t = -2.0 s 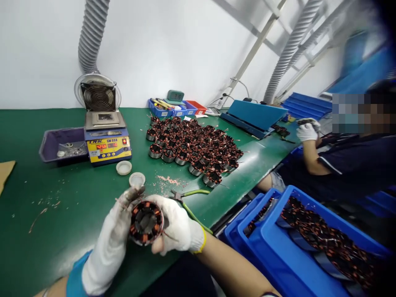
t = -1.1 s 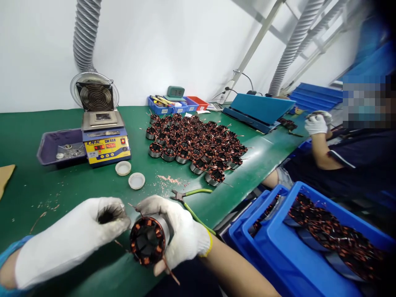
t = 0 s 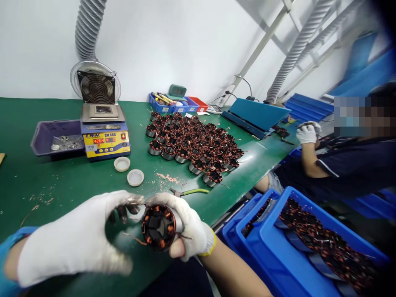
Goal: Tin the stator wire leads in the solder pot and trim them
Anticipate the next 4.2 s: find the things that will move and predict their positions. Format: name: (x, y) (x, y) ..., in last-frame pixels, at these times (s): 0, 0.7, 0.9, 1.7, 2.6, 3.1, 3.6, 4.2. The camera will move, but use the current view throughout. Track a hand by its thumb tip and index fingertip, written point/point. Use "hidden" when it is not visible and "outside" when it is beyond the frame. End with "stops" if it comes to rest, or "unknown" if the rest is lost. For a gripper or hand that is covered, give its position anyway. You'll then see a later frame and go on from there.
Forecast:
copper-wound stator: (160, 226) hidden hidden (146, 159) (97, 86) (104, 83) (103, 91) (130, 180)
left hand: (129, 250)/(141, 208) (145, 222)/(139, 221) (145, 219)/(139, 219) (145, 213)/(140, 218) (142, 215)/(139, 217) (143, 213)/(141, 214) (143, 213)/(140, 215) (140, 209)/(134, 176)

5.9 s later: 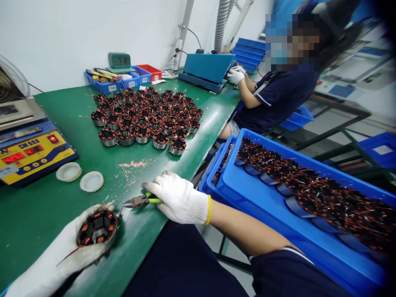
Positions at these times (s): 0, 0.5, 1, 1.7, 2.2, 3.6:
copper-wound stator: (98, 230) (98, 231) (105, 231) (112, 231) (112, 232) (110, 236)
green-handled wire cutters: (144, 200) (145, 199) (150, 200) (147, 209) (147, 209) (144, 207)
left hand: (99, 233)/(102, 207) (98, 238)/(100, 208) (116, 236)/(110, 207) (124, 234)/(116, 209) (124, 233)/(118, 209) (119, 245)/(115, 207)
right hand: (157, 206)/(143, 187) (155, 206)/(143, 191) (161, 209)/(156, 202) (163, 222)/(160, 221) (164, 223)/(160, 221) (155, 222)/(155, 221)

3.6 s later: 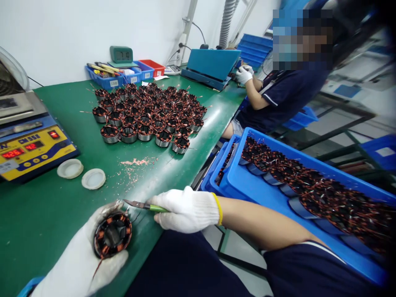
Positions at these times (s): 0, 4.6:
copper-wound stator: (113, 234) (88, 238)
green-handled wire cutters: (148, 206) (161, 174)
left hand: (121, 244)/(117, 205) (69, 212)/(100, 207)
right hand: (159, 221)/(158, 220) (93, 220)/(97, 207)

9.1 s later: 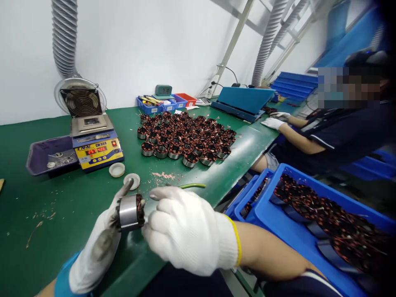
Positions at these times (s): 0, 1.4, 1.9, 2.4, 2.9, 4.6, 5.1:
copper-wound stator: (131, 212) (138, 224) (130, 216) (128, 210) (126, 206) (123, 202) (114, 200)
left hand: (112, 213)/(129, 189) (129, 204)/(142, 211) (59, 249)/(143, 196) unknown
right hand: (148, 239)/(151, 238) (155, 201)/(156, 203) (163, 208)/(160, 214) (159, 215)/(157, 221) (145, 217)/(150, 216) (144, 229)/(150, 194) (138, 216)/(143, 207)

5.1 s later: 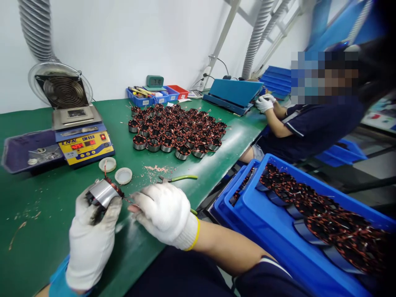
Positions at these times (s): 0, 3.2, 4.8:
copper-wound stator: (105, 196) (116, 200) (117, 210)
green-handled wire cutters: (176, 181) (178, 182) (159, 218)
left hand: (120, 196)/(104, 189) (116, 199)/(111, 197) (131, 212)/(120, 199)
right hand: (130, 209)/(135, 201) (186, 187)/(182, 179) (167, 249)/(160, 237)

